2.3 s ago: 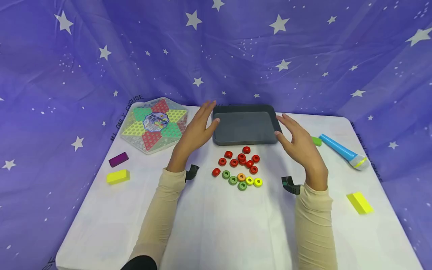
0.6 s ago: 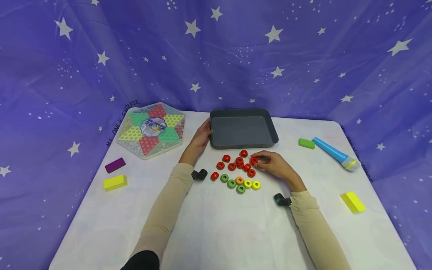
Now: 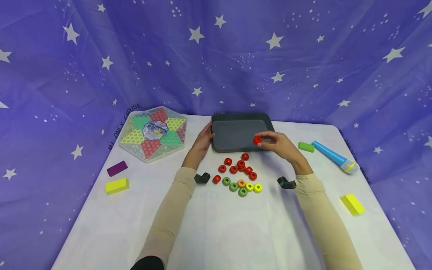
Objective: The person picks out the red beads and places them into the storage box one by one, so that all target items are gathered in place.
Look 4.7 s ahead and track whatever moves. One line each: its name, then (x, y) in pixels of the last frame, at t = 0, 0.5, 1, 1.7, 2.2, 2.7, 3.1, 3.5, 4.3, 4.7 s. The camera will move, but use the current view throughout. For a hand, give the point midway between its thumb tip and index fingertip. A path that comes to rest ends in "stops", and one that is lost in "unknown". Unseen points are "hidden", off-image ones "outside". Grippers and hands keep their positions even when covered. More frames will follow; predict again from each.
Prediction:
red bead: (257, 140) (239, 128) (224, 124) (220, 124) stops
right hand: (260, 141) (240, 128) (225, 125) (221, 125) (221, 124) (227, 116) (239, 121) (243, 148) (242, 164) (242, 164)

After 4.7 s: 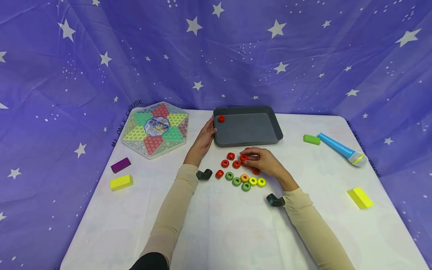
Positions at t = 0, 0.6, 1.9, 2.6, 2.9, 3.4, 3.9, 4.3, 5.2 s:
red bead: (244, 157) (245, 130) (233, 118) stops
right hand: (245, 159) (247, 131) (234, 117) (234, 117) (234, 117) (240, 110) (250, 113) (261, 125) (253, 150)

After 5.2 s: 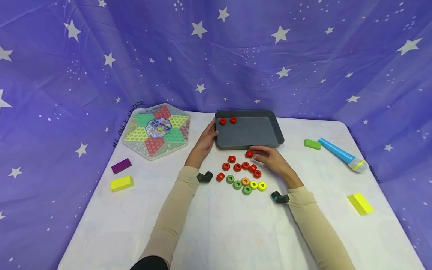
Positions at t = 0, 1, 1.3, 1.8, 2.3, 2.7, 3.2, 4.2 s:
red bead: (249, 154) (251, 154) (255, 151) (260, 134) (255, 124) (252, 123) (247, 121) (244, 120)
right hand: (254, 154) (253, 155) (258, 152) (263, 134) (258, 123) (256, 121) (250, 120) (248, 119)

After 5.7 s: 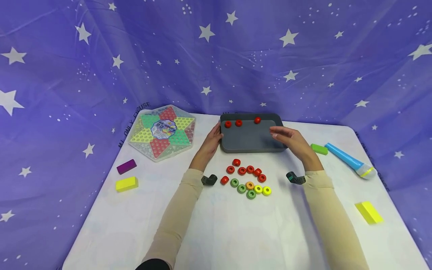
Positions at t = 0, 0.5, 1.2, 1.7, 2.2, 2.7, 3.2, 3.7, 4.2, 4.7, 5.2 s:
red bead: (257, 173) (257, 173) (258, 171) (258, 171) (260, 167) (269, 147) (267, 128) (265, 123) (263, 124) stops
right hand: (274, 132) (268, 156) (259, 171) (259, 173) (261, 168) (272, 147) (270, 126) (269, 121) stops

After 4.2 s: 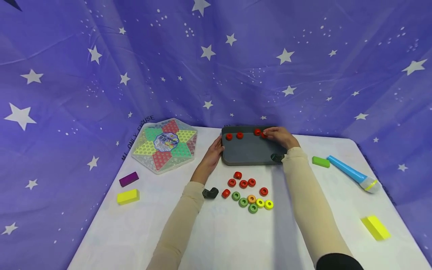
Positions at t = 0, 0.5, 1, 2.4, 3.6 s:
right hand: (267, 132) (266, 132) (266, 132) (272, 148) (263, 189)

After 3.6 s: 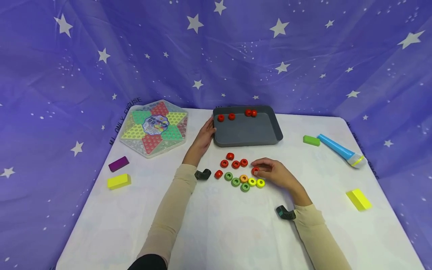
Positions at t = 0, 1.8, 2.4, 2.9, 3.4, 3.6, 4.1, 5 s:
red bead: (255, 170) (255, 137) (250, 124) stops
right hand: (256, 171) (257, 136) (251, 122) (254, 120) (254, 120) (254, 120) (257, 118) (251, 146)

